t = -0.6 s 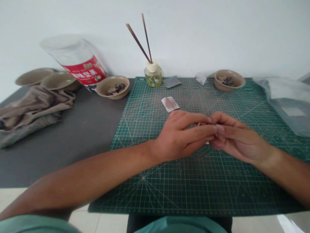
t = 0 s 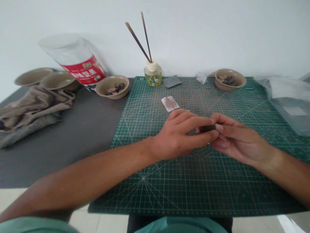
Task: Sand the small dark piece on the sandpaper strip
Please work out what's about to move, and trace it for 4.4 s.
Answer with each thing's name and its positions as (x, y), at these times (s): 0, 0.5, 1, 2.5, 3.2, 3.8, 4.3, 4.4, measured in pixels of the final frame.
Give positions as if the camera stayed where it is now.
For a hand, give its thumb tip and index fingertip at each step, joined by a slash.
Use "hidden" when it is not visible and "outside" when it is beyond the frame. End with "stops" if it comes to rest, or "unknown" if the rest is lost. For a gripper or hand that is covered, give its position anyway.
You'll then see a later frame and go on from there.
small dark piece: (209, 128) (212, 128) (212, 129) hidden (198, 132) (202, 132) (201, 135) (201, 135)
left hand: (209, 136)/(216, 137) (205, 135)/(209, 139) (208, 136)/(211, 136) (206, 138)/(219, 127) (199, 140)/(196, 124) (199, 141)/(195, 127) stops

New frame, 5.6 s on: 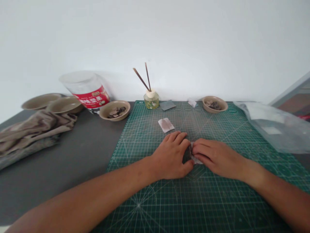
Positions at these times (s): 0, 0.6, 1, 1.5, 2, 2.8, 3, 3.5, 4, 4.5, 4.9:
small dark piece: (192, 152) (197, 154) (197, 155) (193, 155) (192, 149) (194, 146) (192, 151) (193, 146) (200, 156) (192, 150) (193, 146)

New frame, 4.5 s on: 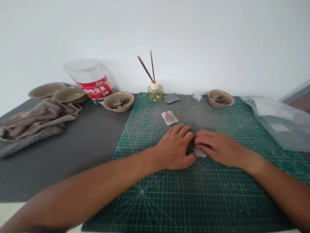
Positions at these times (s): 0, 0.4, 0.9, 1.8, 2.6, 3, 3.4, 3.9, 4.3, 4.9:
small dark piece: (194, 144) (196, 140) (203, 153) (197, 140) (200, 139) (200, 139) (203, 145) (197, 147) (197, 142) (196, 152)
right hand: (200, 146)/(198, 150) (202, 146)/(201, 150) (202, 153)/(204, 156) (202, 147)/(201, 150) (202, 144)/(201, 147) (203, 143)/(202, 146) (203, 147)/(204, 152) (202, 147)/(201, 150) (201, 144)/(201, 147) (200, 150)/(200, 154)

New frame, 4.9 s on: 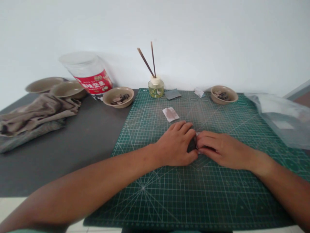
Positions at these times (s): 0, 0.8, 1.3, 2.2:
small dark piece: (197, 148) (198, 137) (203, 138) (197, 141)

